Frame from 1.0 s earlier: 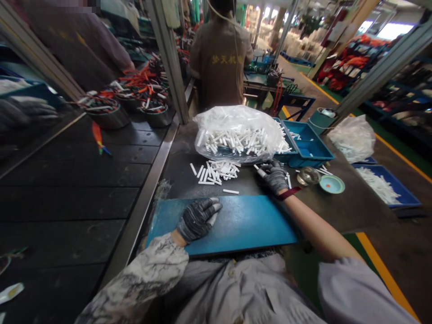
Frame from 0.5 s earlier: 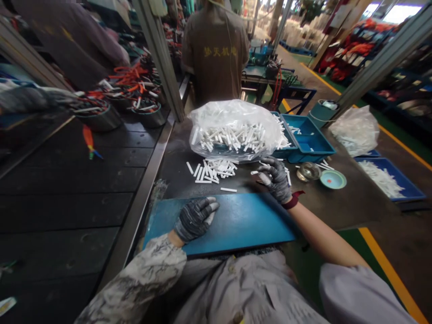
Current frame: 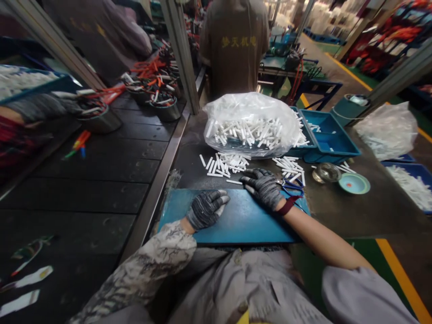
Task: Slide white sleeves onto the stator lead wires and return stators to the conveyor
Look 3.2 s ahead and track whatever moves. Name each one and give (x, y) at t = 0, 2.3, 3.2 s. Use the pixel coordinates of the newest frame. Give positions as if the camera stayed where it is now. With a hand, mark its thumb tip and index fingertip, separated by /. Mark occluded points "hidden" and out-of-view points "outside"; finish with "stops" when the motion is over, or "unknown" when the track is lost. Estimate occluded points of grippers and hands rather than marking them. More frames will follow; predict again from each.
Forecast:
right hand: (245, 185)/(242, 182) (259, 223)/(254, 214) (248, 209)/(246, 200)

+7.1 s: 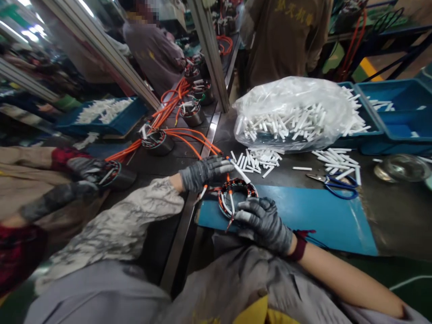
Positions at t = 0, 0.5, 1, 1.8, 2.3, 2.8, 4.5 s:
copper-wound stator with orange leads: (238, 199) (234, 193) stops
white sleeve: (238, 170) (217, 164) stops
white sleeve: hidden hidden (289, 169) (262, 192) (259, 195) stops
white sleeve: hidden hidden hidden hidden (267, 172) (286, 196) (245, 221)
left hand: (220, 185)/(231, 171) (225, 208)/(229, 201) (234, 217)/(238, 189) (228, 201)/(237, 194) (207, 206)/(218, 199) (232, 211)/(231, 202) (233, 218)/(236, 204)
right hand: (238, 230)/(234, 217) (246, 214)/(239, 204) (292, 173)/(293, 168) (260, 200)/(252, 191) (269, 173)/(264, 169) (283, 196)/(282, 188) (254, 211)/(244, 224)

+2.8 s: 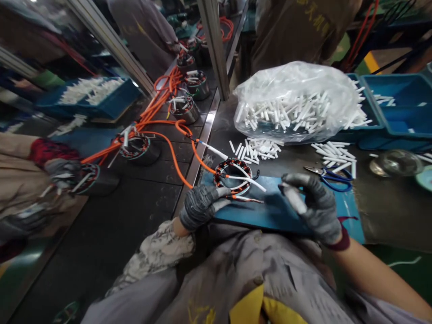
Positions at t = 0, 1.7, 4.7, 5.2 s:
copper-wound stator with orange leads: (234, 179) (234, 178) (191, 107) (191, 107)
white sleeve: (285, 185) (242, 209) hidden hidden
right hand: (281, 185)/(281, 178) (251, 200)/(241, 213) (275, 201)/(270, 197) (273, 198)/(265, 184)

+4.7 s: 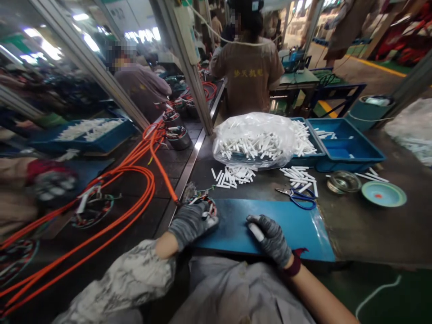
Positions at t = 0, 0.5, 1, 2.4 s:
right hand: (251, 223)/(247, 219) (247, 219)/(238, 206) (236, 218)/(224, 206) (236, 206)/(232, 201)

